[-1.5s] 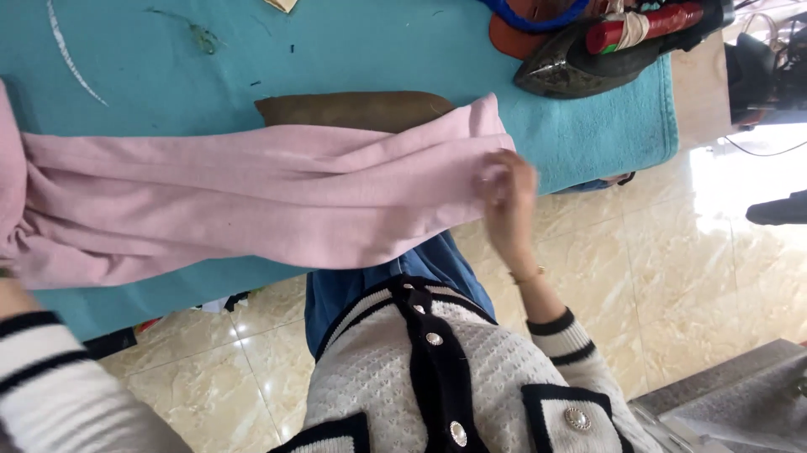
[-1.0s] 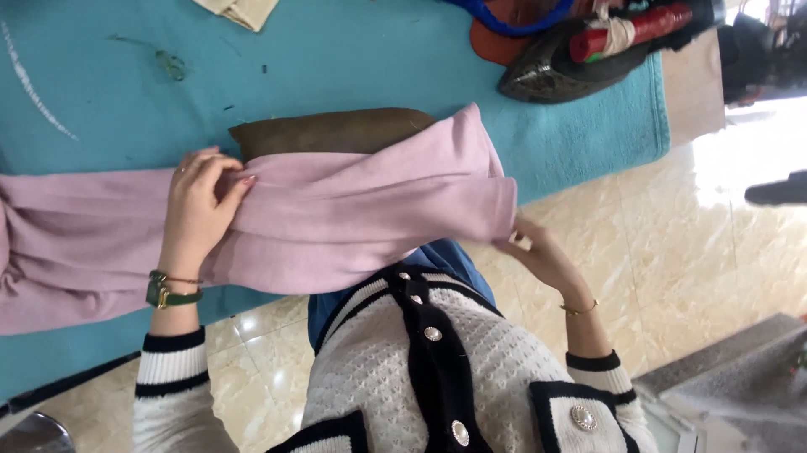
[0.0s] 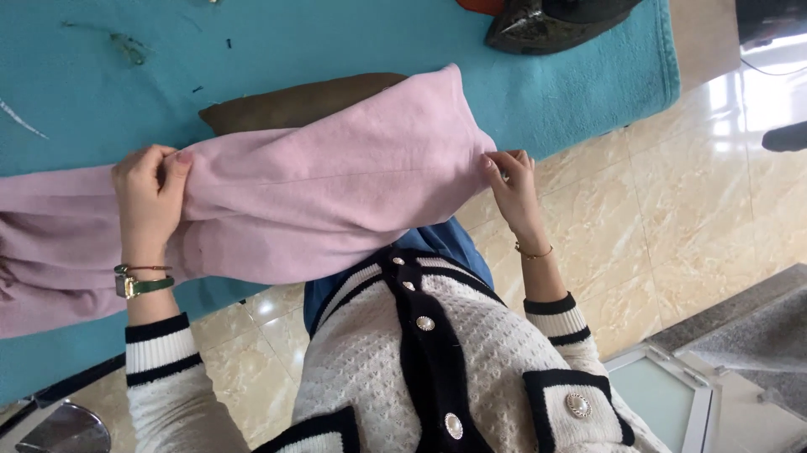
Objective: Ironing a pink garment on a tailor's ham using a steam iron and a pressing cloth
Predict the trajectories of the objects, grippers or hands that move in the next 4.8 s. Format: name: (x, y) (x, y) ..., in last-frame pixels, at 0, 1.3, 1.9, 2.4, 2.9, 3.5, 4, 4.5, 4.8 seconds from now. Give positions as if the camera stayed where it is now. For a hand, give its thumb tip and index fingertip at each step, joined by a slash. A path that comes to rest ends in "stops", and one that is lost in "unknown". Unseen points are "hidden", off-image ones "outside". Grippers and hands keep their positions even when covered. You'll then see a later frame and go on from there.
pink garment: (246, 208) (178, 231) (119, 240) outside outside (92, 188) (68, 188) (194, 72) (213, 106)
left hand: (189, 150)/(181, 170) (106, 200)/(64, 188) outside outside (174, 205)/(199, 186) (189, 248)/(142, 252) (90, 331)/(55, 327) (310, 225)/(307, 223) (356, 200)/(335, 180)
right hand: (484, 161)/(479, 161) (442, 169)/(441, 113) (367, 210)/(364, 160) (173, 2)/outside unknown

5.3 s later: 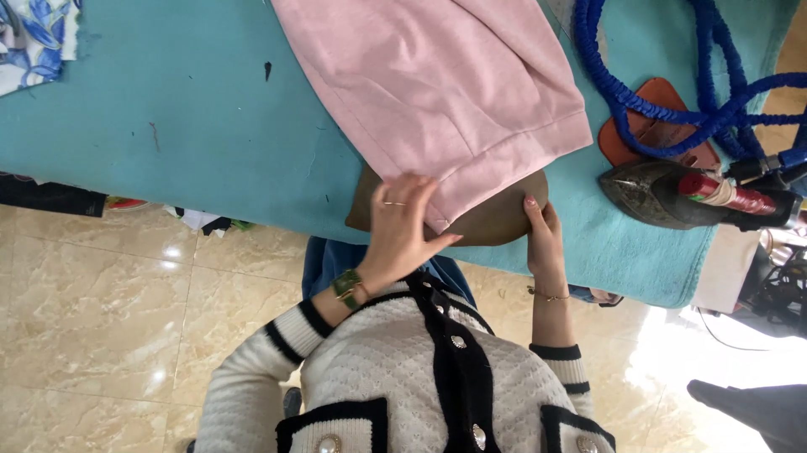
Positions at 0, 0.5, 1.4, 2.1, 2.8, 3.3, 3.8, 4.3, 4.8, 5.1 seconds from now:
pink garment: (435, 94) (439, 100) (442, 67) (447, 59) (433, 74) (444, 74) (487, 80) (446, 94) (445, 87) (442, 88)
brown tailor's ham: (485, 216) (493, 214) (578, 265) (504, 211) (462, 214) (461, 225) (471, 230) (445, 232) (455, 225) (455, 225)
left hand: (456, 234)/(438, 180) (439, 231)/(420, 180) (427, 169)/(429, 142) (415, 167)/(425, 151) (397, 189)/(420, 171) (453, 188)/(481, 170) (410, 145)/(428, 148) (373, 239)/(358, 217) (432, 161)/(431, 119) (406, 153)/(401, 117)
right hand: (525, 190)/(535, 187) (525, 204)/(533, 194) (632, 326)/(621, 306) (568, 231)/(546, 223) (506, 221)/(512, 197) (479, 219)/(472, 201) (507, 230)/(483, 208) (496, 228)/(488, 222) (509, 139)/(511, 103) (552, 134)/(537, 113)

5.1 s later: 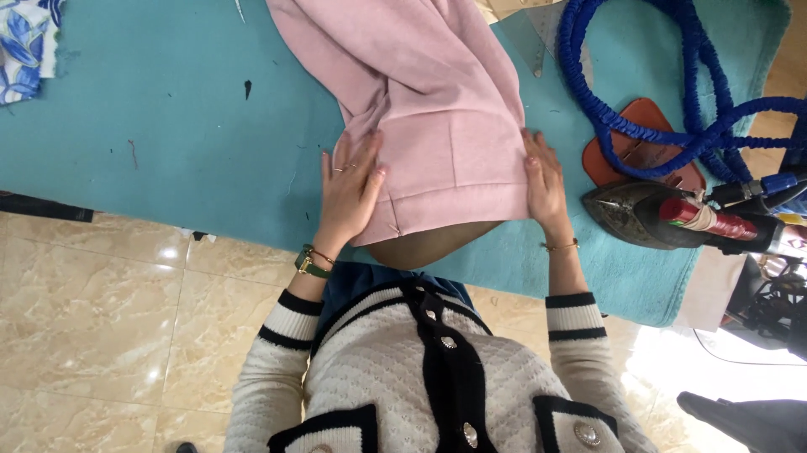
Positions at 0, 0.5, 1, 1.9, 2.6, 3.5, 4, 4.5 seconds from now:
pink garment: (422, 107) (415, 89) (424, 110) stops
blue floral pressing cloth: (28, 45) (28, 45) (15, 78) (420, 299) (570, 217) (507, 220) (477, 187) (461, 179)
left hand: (384, 172)/(380, 136) (410, 187)/(401, 145) outside (417, 304)/(416, 289) (479, 249)/(471, 211) (434, 206)/(443, 216) (370, 150)/(377, 144) (355, 169)/(341, 150)
right hand: (532, 155)/(518, 133) (450, 182)/(460, 141) (518, 219)/(541, 188) (453, 293)/(442, 287) (607, 208)/(587, 219) (450, 251)/(493, 214) (608, 212)/(621, 198) (580, 211)/(582, 194)

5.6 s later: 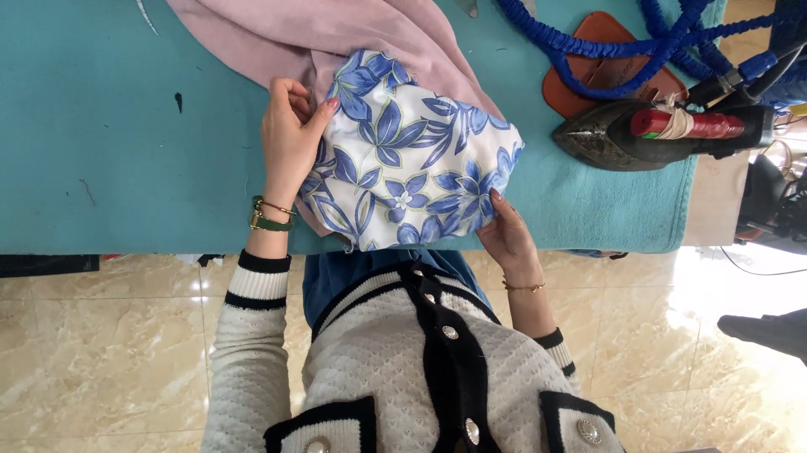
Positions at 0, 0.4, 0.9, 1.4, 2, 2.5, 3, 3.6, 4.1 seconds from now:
blue floral pressing cloth: (406, 157) (407, 159) (407, 144) (424, 86) (426, 138) (438, 133) (372, 205) stops
steam iron with red handle and blue hose: (656, 133) (656, 133) (656, 133) (656, 133) (656, 133) (669, 126) (624, 143) (380, 155) (462, 152)
left hand: (338, 102)/(313, 100) (340, 109)/(329, 118) (280, 61)/(278, 77) (319, 188)/(313, 191) (422, 183)/(411, 140) (434, 191)/(414, 142) (364, 209)/(331, 174) (314, 221)/(289, 195) (306, 216)/(288, 197)
right hand: (493, 194)/(480, 182) (509, 210)/(502, 196) (583, 143)/(621, 105) (585, 109)/(586, 100) (412, 204)/(400, 145) (582, 151)/(623, 98) (617, 143)/(622, 96) (346, 188)/(370, 148) (437, 183)/(458, 141)

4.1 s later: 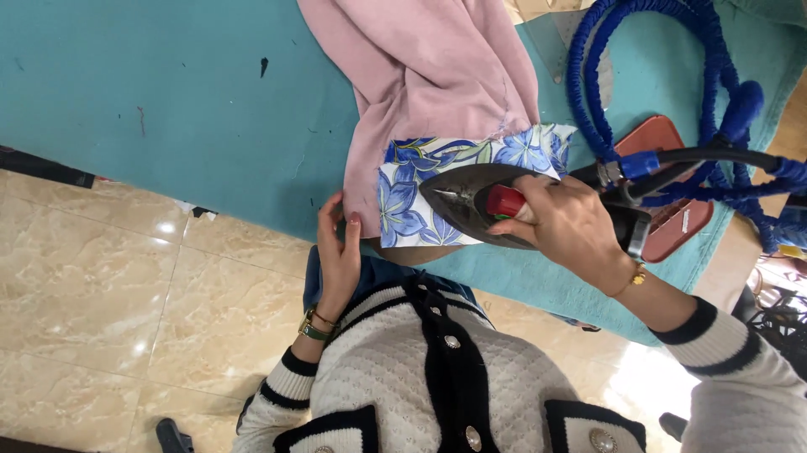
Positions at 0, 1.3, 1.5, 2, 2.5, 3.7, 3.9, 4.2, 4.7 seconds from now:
pink garment: (429, 82) (429, 82) (429, 82) (429, 82) (429, 82) (429, 82) (429, 82) (429, 82) (455, 127)
blue floral pressing cloth: (422, 176) (422, 176) (422, 176) (422, 176) (422, 176) (522, 184) (444, 157) (320, 127) (195, 159)
steam iron with red handle and blue hose: (523, 208) (522, 183) (530, 188) (522, 186) (499, 189) (686, 242) (692, 236) (693, 236) (690, 244)
left hand: (353, 216)/(340, 192) (333, 201)/(335, 185) (325, 200)/(331, 185) (334, 202)/(328, 190) (345, 202)/(336, 190) (435, 215)/(435, 220) (266, 110)/(261, 123) (259, 87)/(249, 76) (413, 129)/(406, 126)
right hand: (492, 227)/(524, 197) (417, 200)/(460, 178) (422, 207)/(459, 184) (442, 216)/(478, 180) (430, 216)/(464, 187) (669, 235)/(689, 226) (686, 226)/(707, 218) (703, 231)/(712, 217) (476, 242)/(480, 221)

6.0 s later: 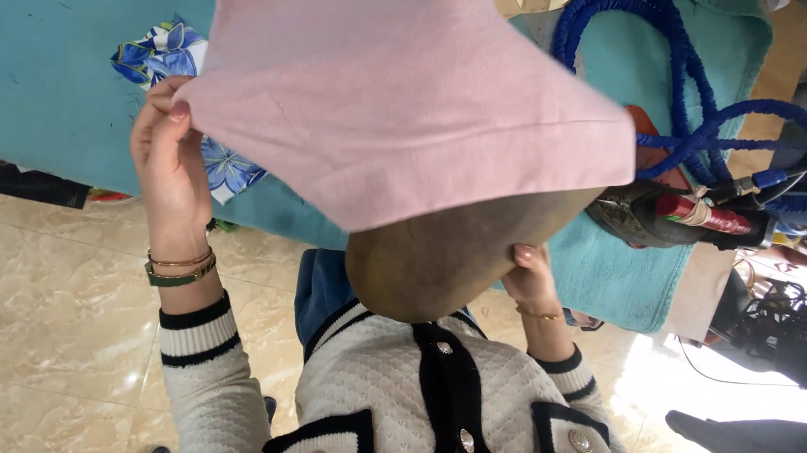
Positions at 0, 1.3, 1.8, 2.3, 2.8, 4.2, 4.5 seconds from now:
pink garment: (397, 101) (377, 102) stops
brown tailor's ham: (448, 252) (399, 244) stops
blue floral pressing cloth: (177, 69) (177, 69) (177, 69) (184, 124) (163, 165) (474, 197) (541, 203)
left hand: (187, 107)/(190, 122) (336, 217)/(355, 194) (404, 211)/(388, 168) (251, 177)/(204, 163) (192, 197)/(195, 190) (379, 178)/(377, 181) (396, 266)/(405, 264)
right hand: (514, 249)/(508, 212) (498, 196)/(500, 189) (481, 180)/(491, 145) (515, 210)/(523, 179) (491, 224)/(495, 182) (441, 197)/(455, 162) (517, 200)/(524, 200)

